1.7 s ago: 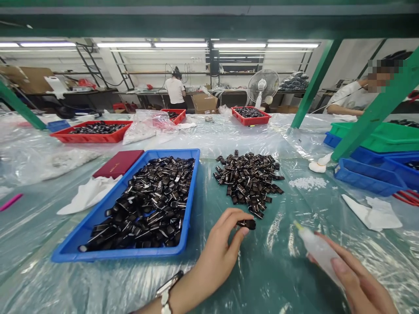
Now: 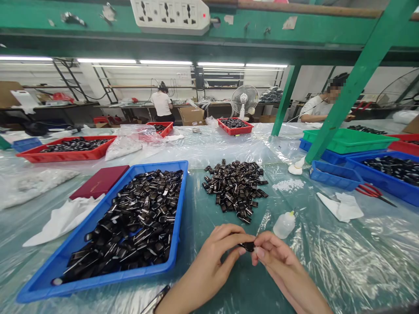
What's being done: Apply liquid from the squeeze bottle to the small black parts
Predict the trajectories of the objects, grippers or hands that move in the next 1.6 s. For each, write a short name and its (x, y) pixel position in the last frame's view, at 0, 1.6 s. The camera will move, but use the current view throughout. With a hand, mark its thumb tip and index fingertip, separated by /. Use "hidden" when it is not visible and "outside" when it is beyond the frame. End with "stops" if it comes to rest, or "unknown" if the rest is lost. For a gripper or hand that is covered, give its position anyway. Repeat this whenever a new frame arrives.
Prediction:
translucent squeeze bottle with yellow nozzle: (284, 225) (275, 230)
left hand: (243, 247)/(262, 235) (222, 197)/(220, 192)
right hand: (259, 242)/(254, 246) (271, 229)/(267, 224)

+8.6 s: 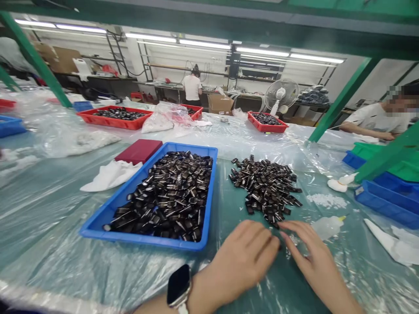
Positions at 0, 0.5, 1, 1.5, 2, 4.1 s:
small glossy black part: (279, 246) hidden hidden hidden (282, 258) hidden
left hand: (275, 251)/(279, 245) outside outside outside (279, 261)/(290, 257) (265, 221)/(260, 229)
right hand: (285, 234)/(280, 228) (245, 212)/(239, 211) (241, 216)/(240, 215) (295, 234)/(294, 231) (305, 263)/(298, 268) unknown

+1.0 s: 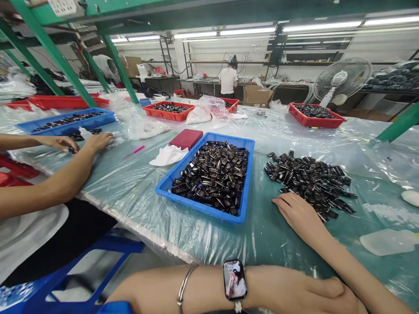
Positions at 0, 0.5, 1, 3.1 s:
left hand: outside outside (316, 249)/(330, 248) (303, 211)/(294, 218)
right hand: (274, 203)/(273, 203) (340, 229)/(339, 228) (349, 256)/(339, 260) unknown

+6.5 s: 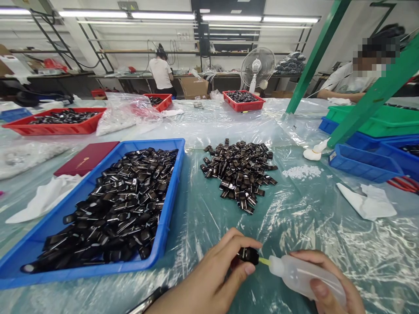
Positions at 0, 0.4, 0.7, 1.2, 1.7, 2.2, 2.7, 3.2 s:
small glossy black part: (248, 255) (247, 254) (246, 251) (229, 227) (231, 231) (234, 236) (242, 257) hidden
left hand: (251, 264)/(264, 250) (253, 260)/(266, 245) (250, 255)/(261, 241) (227, 225)/(238, 230) (234, 231)/(244, 224) (235, 243)/(244, 228) (242, 268)/(253, 252) (194, 198)/(194, 178)

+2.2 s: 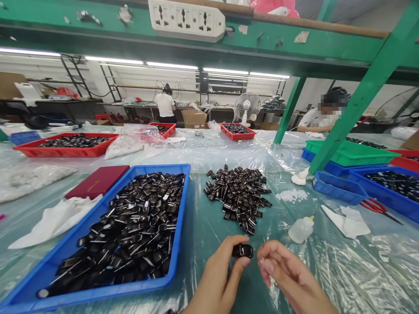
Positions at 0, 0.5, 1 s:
small glossy black part: (243, 251) (252, 266) hidden
left hand: (244, 257)/(251, 243) (254, 273)/(261, 261) (209, 216)/(208, 199)
right hand: (263, 251)/(255, 259) (263, 262)/(260, 264) (325, 228)/(328, 223)

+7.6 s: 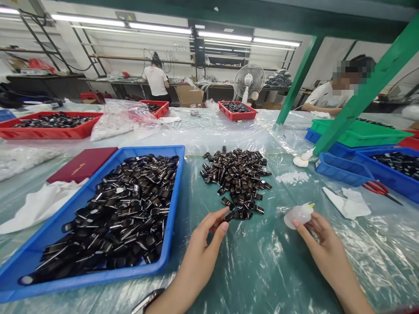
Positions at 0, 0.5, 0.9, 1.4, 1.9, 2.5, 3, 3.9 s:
translucent squeeze bottle with yellow nozzle: (299, 215) (266, 218) (263, 216) (288, 207) stops
small glossy black part: (226, 217) (229, 223) (236, 230) (231, 224) (234, 227) (247, 241) (251, 245) hidden
left hand: (227, 221)/(232, 211) (231, 227)/(237, 219) (237, 233)/(243, 225) (233, 227)/(238, 220) (235, 231)/(241, 221) (238, 244)/(254, 235) (236, 248)/(254, 237) (198, 210)/(208, 185)
right hand: (294, 222)/(301, 208) (264, 226)/(282, 208) (258, 211)/(263, 201) (285, 215)/(298, 207) (250, 225)/(244, 234) (261, 239)/(258, 249) (264, 244)/(261, 251) (313, 211)/(308, 207)

